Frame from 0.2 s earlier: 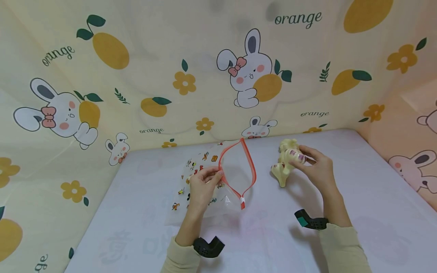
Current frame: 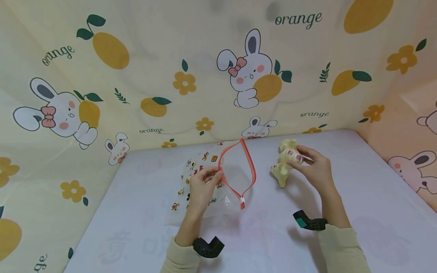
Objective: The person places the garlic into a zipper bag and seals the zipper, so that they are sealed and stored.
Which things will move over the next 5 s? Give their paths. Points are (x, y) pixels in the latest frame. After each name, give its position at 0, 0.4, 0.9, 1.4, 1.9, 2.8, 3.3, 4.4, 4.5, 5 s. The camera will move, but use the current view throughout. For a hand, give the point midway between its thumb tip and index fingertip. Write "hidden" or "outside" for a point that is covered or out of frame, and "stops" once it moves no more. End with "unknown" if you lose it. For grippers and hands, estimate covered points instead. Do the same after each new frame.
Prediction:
purple-streaked garlic bulb: (290, 157) (287, 157) (283, 158) (276, 159) (268, 162) (256, 168) (251, 170) (225, 184) stops
right hand: (296, 153) (291, 154) (288, 154) (280, 157) (272, 159) (259, 164) (254, 167) (259, 167) (261, 166) (267, 165)

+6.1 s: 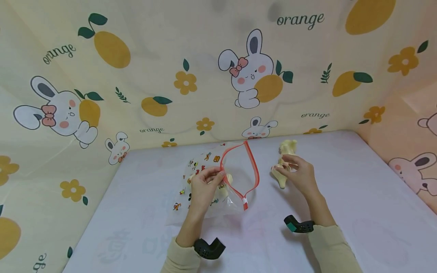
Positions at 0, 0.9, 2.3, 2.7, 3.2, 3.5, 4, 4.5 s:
purple-streaked garlic bulb: (279, 174) (279, 174) (281, 172) (281, 172) (280, 169) (279, 168) (278, 166) (277, 164)

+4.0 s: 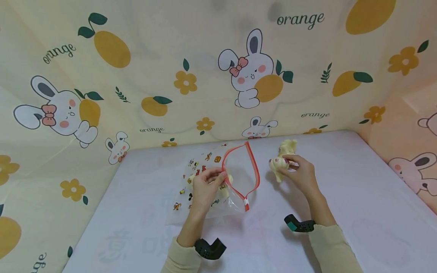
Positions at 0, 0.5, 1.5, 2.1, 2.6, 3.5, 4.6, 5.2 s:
purple-streaked garlic bulb: (278, 165) (277, 164) (273, 161) (271, 161) (267, 161) (260, 164) (252, 167) (244, 172)
right hand: (285, 163) (283, 162) (278, 160) (276, 160) (274, 161) (267, 164) (258, 167) (250, 172)

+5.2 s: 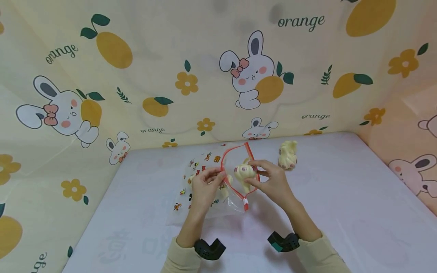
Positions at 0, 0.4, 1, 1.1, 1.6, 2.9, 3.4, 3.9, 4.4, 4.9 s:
purple-streaked garlic bulb: (244, 173) (241, 175) (233, 182) stops
right hand: (251, 173) (247, 175) (249, 175) (250, 175) (259, 173) (276, 166) (282, 164) (288, 162) (292, 159) (295, 158)

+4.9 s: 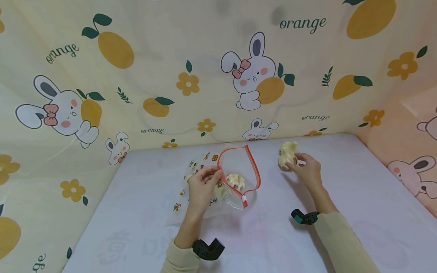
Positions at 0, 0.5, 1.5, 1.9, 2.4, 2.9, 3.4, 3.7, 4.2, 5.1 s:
cream garlic bulb: (287, 161) (287, 160) (288, 160) (288, 160) (287, 159) (284, 155) (279, 151) (275, 151) (270, 150) (254, 160)
right hand: (295, 159) (295, 158) (293, 160) (294, 161) (294, 159) (291, 156) (285, 153) (281, 152) (276, 152) (260, 162)

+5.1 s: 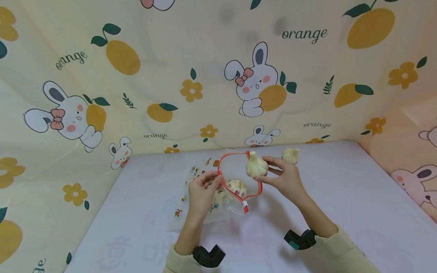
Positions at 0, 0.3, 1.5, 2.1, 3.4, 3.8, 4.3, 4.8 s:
cream garlic bulb: (257, 167) (253, 170) (242, 171) (234, 177) stops
right hand: (263, 168) (259, 172) (248, 173) (250, 172) (286, 152) (292, 149) (299, 147) (302, 147)

